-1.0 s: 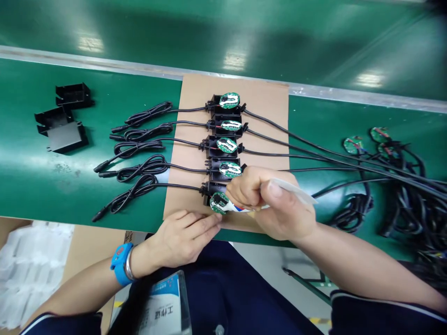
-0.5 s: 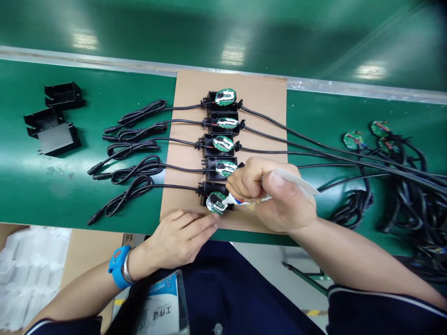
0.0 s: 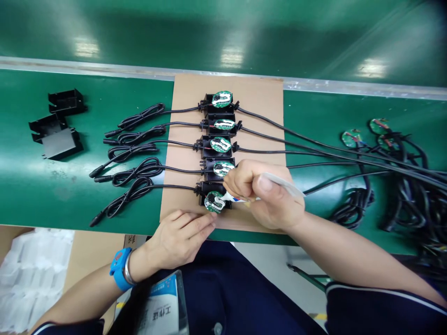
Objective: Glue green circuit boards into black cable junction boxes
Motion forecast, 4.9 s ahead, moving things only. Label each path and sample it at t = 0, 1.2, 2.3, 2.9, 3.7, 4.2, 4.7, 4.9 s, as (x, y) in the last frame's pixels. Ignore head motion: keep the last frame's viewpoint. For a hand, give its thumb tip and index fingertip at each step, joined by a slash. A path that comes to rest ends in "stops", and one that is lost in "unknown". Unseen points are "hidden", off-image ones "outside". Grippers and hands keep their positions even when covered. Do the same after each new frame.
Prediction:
white glue tube: (264, 189) (339, 74) (338, 96) stops
left hand: (201, 232)/(215, 225) (184, 187)/(186, 181) (195, 205)/(193, 206) (192, 198)/(192, 200) (190, 196)/(190, 201) (192, 204)/(206, 188) (211, 207)/(219, 204) (206, 205)/(215, 204)
right hand: (255, 178)/(248, 198) (341, 47)/(357, 67) (256, 218)/(239, 214) (235, 204)/(219, 196) (232, 206)/(220, 203) (232, 208)/(219, 202) unknown

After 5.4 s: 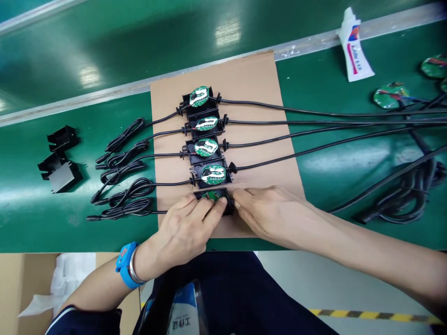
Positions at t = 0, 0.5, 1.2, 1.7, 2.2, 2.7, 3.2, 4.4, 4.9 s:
junction box with circuit board and cables: (215, 199) (215, 201) (217, 208) (211, 207) stops
left hand: (204, 217)/(225, 201) (207, 218)/(225, 201) (201, 211)/(217, 196) (183, 183)/(189, 179) (187, 183)/(192, 182) (188, 177)/(191, 181) (186, 182)/(190, 185) (204, 190)/(222, 175) (205, 190)/(221, 171)
right hand: (241, 204)/(241, 211) (242, 203)/(242, 208) (242, 183)/(233, 182) (261, 184)/(231, 180) unknown

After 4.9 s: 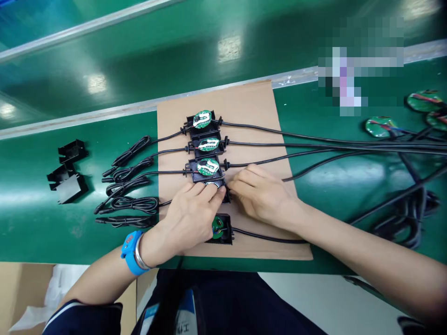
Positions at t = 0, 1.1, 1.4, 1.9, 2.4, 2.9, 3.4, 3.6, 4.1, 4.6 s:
junction box with circuit board and cables: (212, 190) (211, 199) stops
left hand: (207, 208)/(223, 189) (182, 174)/(182, 175) (183, 174)/(186, 173) (181, 175)/(185, 178) (182, 182)/(193, 165) (199, 180)/(205, 175) (198, 179)/(206, 179) (196, 179)/(202, 181) (199, 180)/(211, 176) (198, 180)/(213, 172)

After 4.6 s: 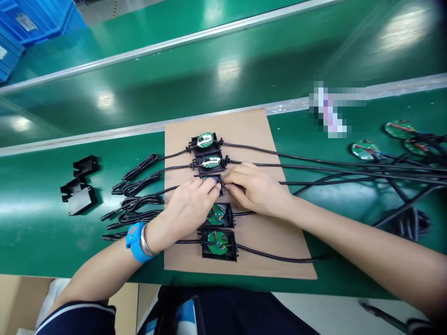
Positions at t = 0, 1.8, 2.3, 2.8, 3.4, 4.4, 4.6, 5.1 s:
left hand: (204, 193)/(218, 186) (189, 168)/(193, 169) (188, 165)/(190, 168) (190, 168)/(191, 170) (203, 175)/(203, 177) (205, 173)/(211, 173) (201, 174)/(210, 171) (196, 176)/(213, 165)
right hand: (228, 182)/(222, 185) (221, 167)/(211, 167) unknown

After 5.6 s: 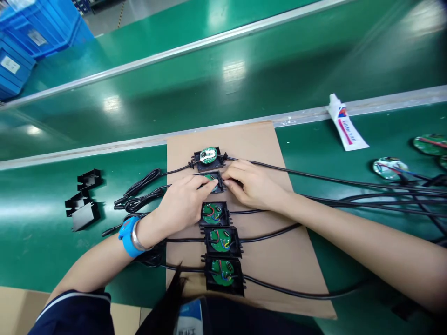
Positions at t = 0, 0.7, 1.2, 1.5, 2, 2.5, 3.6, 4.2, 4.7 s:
junction box with circuit board and cables: (212, 182) (203, 186) (209, 190) stops
left hand: (199, 193)/(215, 180) (189, 184)/(190, 188) (185, 165)/(185, 164) (183, 156)/(179, 166) (190, 159)/(186, 163) (188, 163)/(185, 168) (185, 170)/(188, 172) (190, 173)/(191, 179) (202, 175)/(200, 175)
right hand: (228, 179)/(223, 183) (194, 196)/(202, 194) (231, 158)/(226, 146) (233, 153)/(217, 152) (223, 148)/(209, 155) (221, 156)/(213, 162) (214, 162)/(212, 163) (214, 164)/(213, 165) (215, 167)/(216, 171)

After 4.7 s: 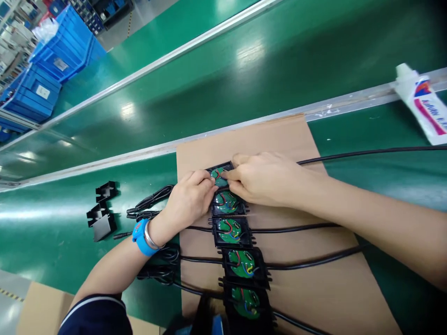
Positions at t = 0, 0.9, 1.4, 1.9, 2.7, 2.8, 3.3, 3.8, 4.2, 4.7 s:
junction box with circuit board and cables: (227, 202) (227, 202) (227, 202) (227, 202) (227, 202) (227, 202) (227, 202) (227, 202) (214, 210) (222, 215)
junction box with circuit board and cables: (221, 176) (222, 174) (219, 180) (221, 179) (225, 178) (225, 177) (208, 186) (207, 184) (213, 186) (213, 186)
left hand: (216, 187)/(214, 186) (215, 189)/(227, 186) (213, 193)/(225, 190) (210, 193)/(224, 182) (217, 188)/(224, 181) (217, 188)/(226, 183) (192, 188)/(194, 187) (196, 186)/(198, 187) (196, 221)/(206, 211) (185, 300)/(180, 248)
right hand: (230, 177)/(233, 179) (242, 180)/(224, 165) (240, 174)/(245, 181) (237, 176)/(240, 183) (235, 175)/(231, 179) (235, 175)/(230, 178) (216, 189)/(219, 189) (207, 196)/(211, 189) (211, 225)/(217, 215) (288, 332)/(265, 252)

